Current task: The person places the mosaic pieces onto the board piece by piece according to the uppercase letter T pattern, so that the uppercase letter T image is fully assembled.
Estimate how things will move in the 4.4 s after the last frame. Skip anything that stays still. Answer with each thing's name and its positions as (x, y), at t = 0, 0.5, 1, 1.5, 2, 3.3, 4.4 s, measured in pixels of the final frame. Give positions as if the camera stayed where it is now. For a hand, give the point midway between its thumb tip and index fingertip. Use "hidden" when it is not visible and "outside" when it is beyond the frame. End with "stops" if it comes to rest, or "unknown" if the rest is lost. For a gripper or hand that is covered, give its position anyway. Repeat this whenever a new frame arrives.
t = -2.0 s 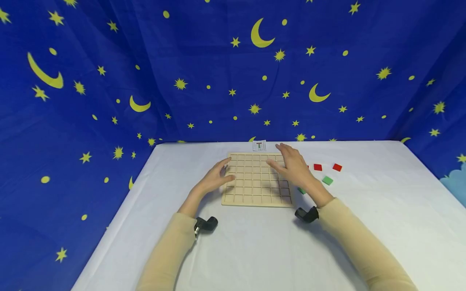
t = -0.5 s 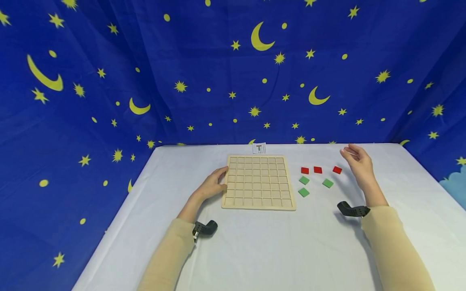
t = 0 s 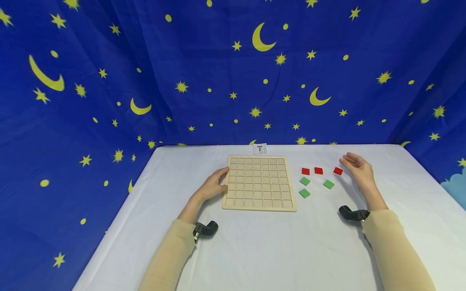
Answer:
red square tile: (338, 171) (338, 171) (338, 170) (339, 168) (338, 157) (287, 147) (252, 156)
right hand: (344, 156) (341, 164) (338, 168) (339, 166) (338, 154) (286, 146) (251, 154)

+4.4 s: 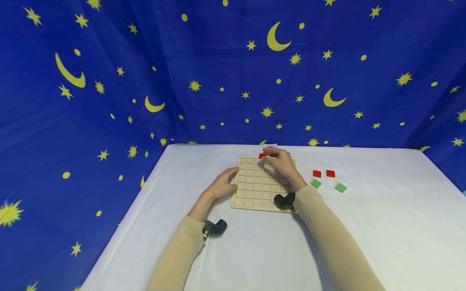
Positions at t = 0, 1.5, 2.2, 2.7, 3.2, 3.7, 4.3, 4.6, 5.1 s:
red square tile: (263, 156) (259, 165) stops
right hand: (262, 154) (257, 164) (255, 152) (273, 148) (308, 149) (328, 157) (333, 168) stops

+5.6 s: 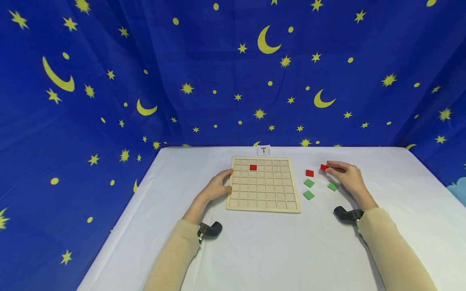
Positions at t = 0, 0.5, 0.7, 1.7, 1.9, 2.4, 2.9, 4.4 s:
red square tile: (325, 167) (318, 158) (311, 157) (275, 158) (269, 158) (260, 160) (260, 165) (261, 168)
right hand: (326, 166) (318, 156) (312, 155) (275, 156) (269, 156) (261, 159) (261, 164) (260, 154)

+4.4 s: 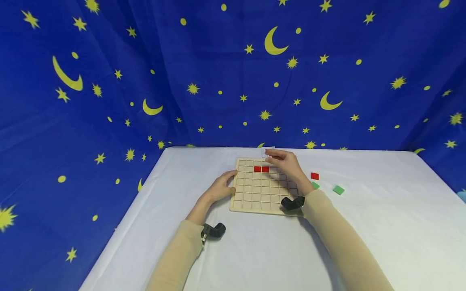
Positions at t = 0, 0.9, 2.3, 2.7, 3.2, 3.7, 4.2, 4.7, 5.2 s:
red square tile: (315, 176) (315, 176) (315, 175) (317, 174) (317, 161) (297, 160) (279, 159) (275, 163) (275, 168)
right hand: (265, 155) (310, 154) (316, 175) (317, 173) (318, 160) (298, 159) (280, 158) (275, 162) (274, 166)

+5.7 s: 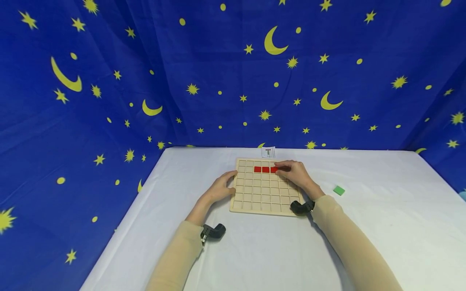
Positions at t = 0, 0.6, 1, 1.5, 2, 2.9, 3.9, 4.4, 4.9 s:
green square tile: (339, 190) (339, 190) (339, 190) (339, 190) (339, 190) (339, 191) (345, 175) (320, 164) (289, 163)
right hand: (274, 168) (273, 162) (280, 155) (316, 163) (341, 176) (340, 191) (346, 174) (320, 162) (289, 161)

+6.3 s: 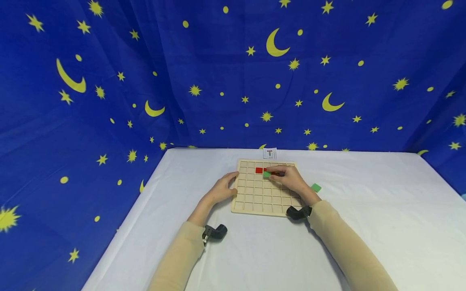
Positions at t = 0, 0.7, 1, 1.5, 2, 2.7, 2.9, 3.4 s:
right hand: (267, 173) (266, 175) (266, 169) (268, 163) (307, 167) (316, 183) stops

